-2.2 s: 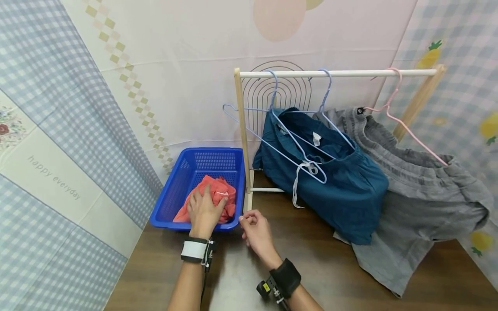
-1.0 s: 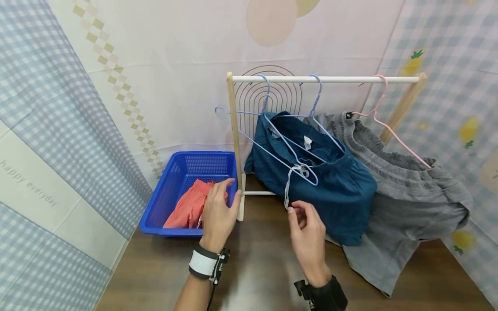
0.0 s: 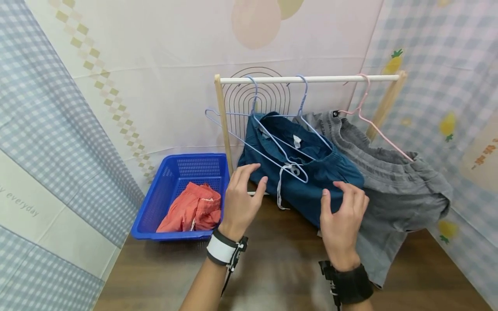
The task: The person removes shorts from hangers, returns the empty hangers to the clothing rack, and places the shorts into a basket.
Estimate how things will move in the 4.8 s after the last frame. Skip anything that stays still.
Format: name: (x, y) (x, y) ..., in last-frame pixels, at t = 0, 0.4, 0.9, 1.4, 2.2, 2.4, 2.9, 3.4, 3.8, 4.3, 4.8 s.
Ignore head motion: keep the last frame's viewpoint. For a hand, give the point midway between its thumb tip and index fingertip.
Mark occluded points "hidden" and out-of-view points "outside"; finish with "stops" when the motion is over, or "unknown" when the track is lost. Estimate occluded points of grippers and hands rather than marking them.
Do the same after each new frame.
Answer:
teal shorts with white drawstring: (311, 179) (311, 179) (311, 179) (311, 179) (311, 182) (311, 181) (313, 179) (314, 181) (311, 192) (304, 216) (288, 247)
light blue wire hanger: (300, 135) (300, 135) (300, 135) (300, 135) (299, 131) (300, 132) (306, 129) (310, 130) (312, 141) (310, 161) (302, 184)
left hand: (264, 172) (278, 163) (296, 151) (305, 137) (303, 119) (303, 120) (310, 118) (315, 120) (318, 132) (316, 151) (303, 180)
right hand: (331, 187) (339, 182) (350, 175) (349, 172) (332, 167) (330, 172) (335, 174) (338, 178) (337, 191) (321, 212) (330, 190)

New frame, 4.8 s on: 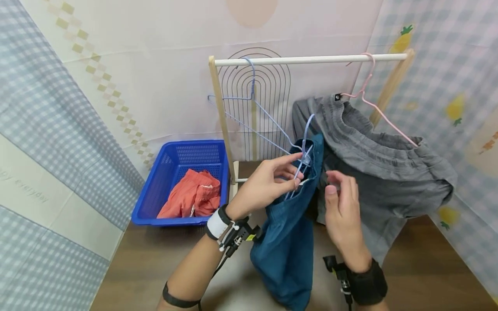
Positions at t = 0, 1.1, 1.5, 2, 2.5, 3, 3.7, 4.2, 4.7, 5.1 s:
teal shorts with white drawstring: (286, 235) (264, 243) (261, 233) (259, 238) (260, 241) (260, 238) (245, 233) (248, 234) (250, 239) (252, 240)
light blue wire hanger: (300, 173) (287, 199) (290, 196) (290, 203) (294, 208) (299, 207) (296, 207) (291, 202) (285, 208) (278, 206)
left hand: (302, 168) (278, 202) (257, 195) (248, 210) (249, 213) (237, 209) (219, 199) (214, 191) (227, 197) (235, 202)
right hand: (329, 178) (290, 199) (290, 195) (289, 200) (286, 200) (294, 204) (303, 207) (308, 209) (300, 207) (294, 201)

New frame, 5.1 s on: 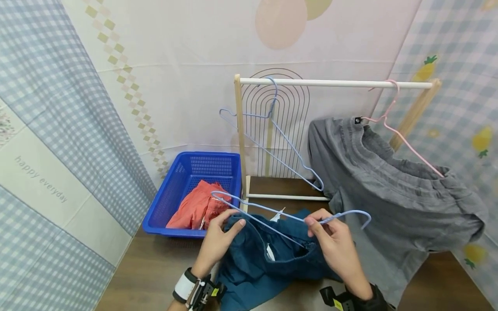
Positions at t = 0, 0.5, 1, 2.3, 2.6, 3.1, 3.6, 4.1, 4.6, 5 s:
teal shorts with white drawstring: (266, 259) (271, 260) (305, 251) stops
light blue wire hanger: (292, 225) (284, 219) (284, 217) (326, 246) (329, 237) (332, 224) (343, 210) (346, 178) (329, 158) (324, 141)
left hand: (246, 216) (259, 221) (284, 241) (305, 227) (301, 214) (303, 201) (312, 195) (320, 189) (318, 180) (335, 187)
right hand: (309, 221) (302, 212) (304, 207) (334, 218) (349, 251) (379, 273) (388, 256) (381, 223) (365, 202) (357, 181)

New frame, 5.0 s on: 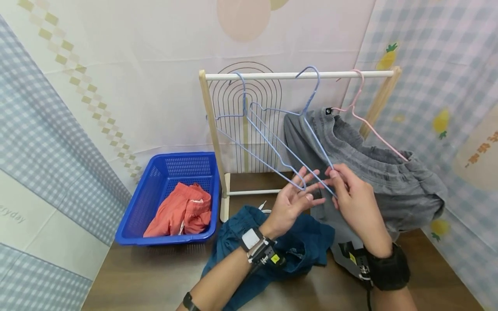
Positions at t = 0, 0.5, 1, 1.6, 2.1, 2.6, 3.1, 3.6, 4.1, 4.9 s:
teal shorts with white drawstring: (280, 252) (280, 252) (280, 252) (280, 252) (280, 252) (280, 252) (251, 247) (251, 246) (244, 245) (221, 258)
light blue wire hanger: (297, 135) (282, 134) stops
left hand: (310, 179) (313, 186) (312, 192) (303, 209) (281, 214) (254, 229) (249, 244) (257, 240) (249, 231) (258, 228)
right hand: (330, 173) (313, 160) (320, 166) (327, 189) (311, 209) (293, 226) (284, 234) (276, 242) (263, 240) (262, 228)

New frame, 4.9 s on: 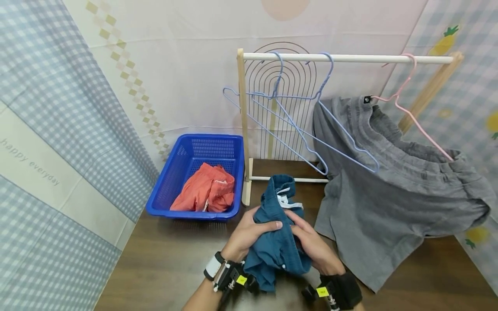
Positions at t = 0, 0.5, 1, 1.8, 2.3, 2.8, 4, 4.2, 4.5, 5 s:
teal shorts with white drawstring: (277, 233) (266, 217) (235, 193) (204, 172) (198, 159) (204, 171) stops
left hand: (281, 215) (266, 200) (231, 178) (194, 160) (193, 157) (198, 171) (237, 188) (237, 188) (242, 186) (248, 186)
right hand: (284, 216) (278, 207) (269, 192) (235, 207) (233, 208) (234, 208) (258, 207) (273, 204) (304, 200) (328, 200)

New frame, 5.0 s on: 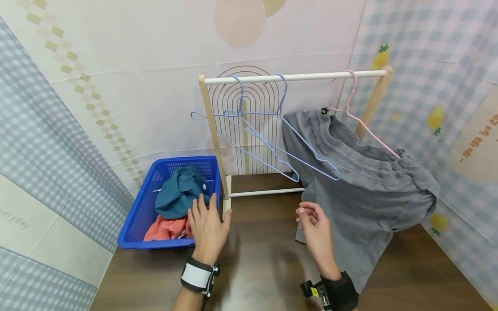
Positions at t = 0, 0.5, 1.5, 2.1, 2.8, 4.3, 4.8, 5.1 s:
gray shorts: (357, 192) (357, 192) (357, 192) (358, 190) (358, 192) (346, 191) stops
left hand: (225, 202) (249, 202) (288, 206) (318, 213) (342, 202) (385, 169) stops
right hand: (302, 207) (335, 203) (403, 210) (436, 195) (423, 190) (395, 195) (387, 191) (389, 192)

